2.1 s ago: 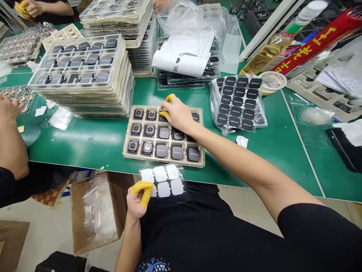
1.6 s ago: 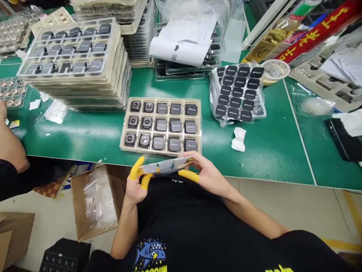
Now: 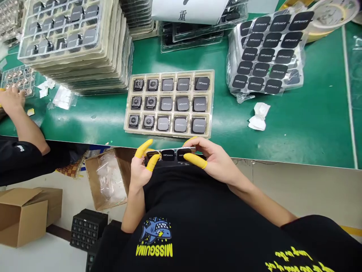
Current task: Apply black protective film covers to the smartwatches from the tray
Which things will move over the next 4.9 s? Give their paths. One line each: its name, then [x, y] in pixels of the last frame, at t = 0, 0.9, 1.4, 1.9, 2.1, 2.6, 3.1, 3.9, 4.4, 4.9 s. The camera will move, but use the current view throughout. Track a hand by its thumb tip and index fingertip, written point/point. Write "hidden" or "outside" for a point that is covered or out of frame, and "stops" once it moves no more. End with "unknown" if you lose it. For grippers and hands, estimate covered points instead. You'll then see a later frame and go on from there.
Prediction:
clear backing sheet with black film covers: [169, 156] [119, 155] [129, 153] [134, 151] [148, 144] [170, 149] [178, 139] [175, 136] [176, 133] [185, 130]
black smartwatch: [149, 122] [149, 122] [148, 125] [152, 123] [163, 150] [172, 157] [183, 157] [174, 150] [175, 148] [181, 143]
left hand: [159, 157]/[153, 141] [118, 167]/[124, 166] [126, 165]/[132, 162] [131, 164]/[139, 160] [153, 167]/[151, 154] [174, 159]/[176, 150] [186, 169]/[180, 147] [175, 157]/[165, 141] [179, 155]/[167, 141] [188, 152]/[177, 138]
right hand: [182, 157]/[183, 151] [146, 124]/[149, 120] [146, 127]/[148, 123] [150, 130]/[148, 125] [155, 150]/[158, 143] [176, 149]/[172, 147] [181, 152]/[184, 153] outside outside [260, 114]/[252, 112]

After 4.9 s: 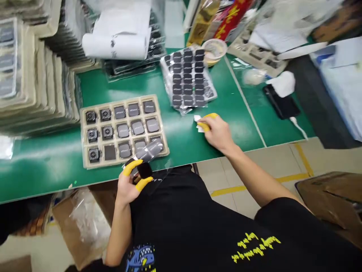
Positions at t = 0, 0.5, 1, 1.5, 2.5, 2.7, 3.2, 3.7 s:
clear backing sheet with black film covers: [146, 155] [152, 160] [151, 166] [149, 167] [146, 170] [147, 165] hidden hidden
black smartwatch: [144, 171] [147, 174] [145, 174] [141, 180] [139, 176] [139, 176] [144, 181] [142, 178]
small white wiping cloth: [199, 123] [152, 181] [155, 159] [144, 177] [150, 157] [158, 174] [142, 176] [145, 171]
left hand: [151, 178]/[142, 164] [153, 184]/[147, 166] [152, 184]/[144, 165] [155, 192]/[147, 167] [147, 189]/[138, 167] [147, 190]/[138, 167] [155, 193]/[147, 170] [151, 193]/[143, 168]
right hand: [199, 126]/[194, 124] [159, 177]/[152, 188] [156, 156]/[155, 160] [144, 174]/[145, 177] [149, 160]/[149, 161] [159, 176]/[156, 178] [143, 171]/[144, 174] [150, 177]/[145, 179]

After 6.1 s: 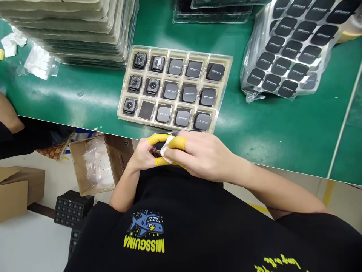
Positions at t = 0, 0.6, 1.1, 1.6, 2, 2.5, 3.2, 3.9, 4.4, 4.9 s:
clear backing sheet with black film covers: [173, 134] [177, 135] [178, 135] [179, 136] [180, 136] [177, 136] [180, 135] [178, 133] [176, 137] [173, 140]
black smartwatch: [161, 150] [162, 148] [167, 144] [161, 150] [169, 144] [166, 147] [171, 146] [169, 146] [167, 149] [166, 152]
small white wiping cloth: [166, 150] [169, 149] [193, 136] [164, 147] [197, 135] [169, 159] [181, 152] [185, 143] [173, 154] [168, 160]
left hand: [177, 170]/[174, 141] [174, 168]/[173, 138] [172, 163]/[166, 135] [176, 169]/[175, 140] [173, 161]/[168, 135] [174, 167]/[174, 139] [174, 165]/[171, 137] [172, 162]/[168, 136] [170, 168]/[169, 139] [166, 173]/[170, 144]
right hand: [170, 151]/[167, 152] [176, 154]/[174, 158] [200, 135]/[197, 136] [170, 143]/[168, 146] [202, 133]/[199, 132] [176, 156]/[175, 159] [192, 150]/[186, 150] [193, 141]/[189, 140] [186, 155]/[181, 160] [177, 160]/[171, 162]

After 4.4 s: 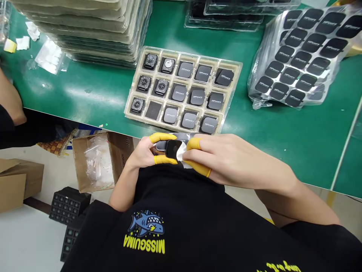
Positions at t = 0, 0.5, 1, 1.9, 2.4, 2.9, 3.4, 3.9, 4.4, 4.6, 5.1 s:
clear backing sheet with black film covers: [182, 138] [180, 141] [182, 140] [186, 139] [179, 138] [184, 137] [189, 139] [196, 143] [192, 143] [188, 144] [187, 134]
black smartwatch: [173, 150] [172, 153] [169, 149] [173, 149] [174, 147] [168, 146] [173, 150] [180, 156] [177, 153] [174, 152] [175, 144]
small white wiping cloth: [182, 153] [176, 160] [170, 153] [206, 146] [185, 135] [260, 127] [265, 130] [272, 128] stops
black protective film cover: hidden hidden hidden hidden hidden [197, 133] [203, 136] [211, 142] [206, 143] [209, 143] [209, 149]
left hand: [175, 169]/[175, 139] [171, 173]/[176, 144] [173, 166]/[175, 140] [175, 167]/[173, 138] [176, 163]/[173, 137] [169, 162]/[166, 135] [174, 166]/[170, 138] [181, 174]/[182, 143] [177, 173]/[177, 143] [175, 168]/[174, 141] [177, 159]/[173, 132]
right hand: [194, 155]/[187, 161] [183, 161]/[176, 162] [174, 157]/[169, 157] [208, 144]/[208, 146] [192, 132]/[189, 136] [266, 124]/[263, 124] [268, 134]/[267, 131] [204, 147]/[205, 127] [207, 140]/[202, 140] [207, 140]/[201, 145] [215, 149]/[214, 151]

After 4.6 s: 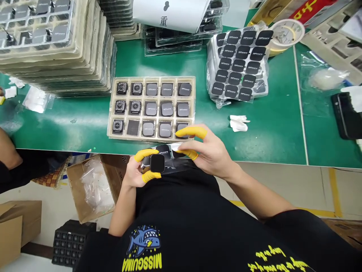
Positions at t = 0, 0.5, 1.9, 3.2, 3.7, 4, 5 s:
clear backing sheet with black film covers: [167, 153] [165, 145] [152, 146] hidden [147, 160] [143, 160] [135, 156]
black smartwatch: [157, 163] [157, 155] [155, 158] [158, 160] [133, 127] [134, 130] [131, 127]
black protective film cover: [182, 150] [176, 157] [155, 156] [158, 159] [133, 127] [134, 130] [131, 127]
left hand: [160, 179]/[156, 153] [161, 169]/[153, 145] [159, 172]/[152, 146] [163, 174]/[158, 150] [134, 173]/[137, 159] [133, 172]/[134, 160] [128, 170]/[133, 165]
right hand: [180, 148]/[176, 153] [179, 157]/[180, 159] [156, 153]/[156, 156] [157, 159]/[152, 151] [130, 120]/[128, 125] [132, 126]/[129, 128] [131, 115]/[136, 107]

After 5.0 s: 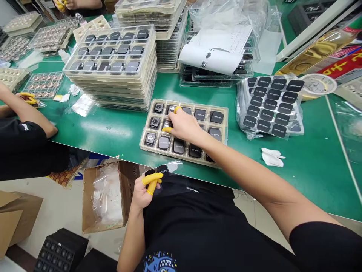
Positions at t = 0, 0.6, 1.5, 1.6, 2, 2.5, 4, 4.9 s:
clear backing sheet with black film covers: [164, 168] [178, 159] [186, 164] [186, 164] [197, 165] [197, 164] [201, 165] [201, 163]
black smartwatch: [169, 125] [193, 170] [196, 180] [197, 181] [187, 179] [191, 177] [197, 175] [194, 174]
small white wiping cloth: [273, 157] [273, 157] [273, 157] [273, 157] [273, 157] [273, 157] [216, 164] [218, 166]
left hand: [157, 181]/[161, 177] [190, 189]/[183, 165] [199, 195]/[192, 168] [202, 197]/[192, 169] [196, 192]/[185, 168] [194, 183]/[181, 164] [207, 193]/[195, 166] [201, 196]/[193, 165]
right hand: [164, 129]/[169, 123] [185, 173]/[187, 166] [197, 175]/[197, 177] [203, 175]/[201, 179] [318, 145]/[327, 148] outside [221, 166]/[213, 169] [224, 166]/[219, 166]

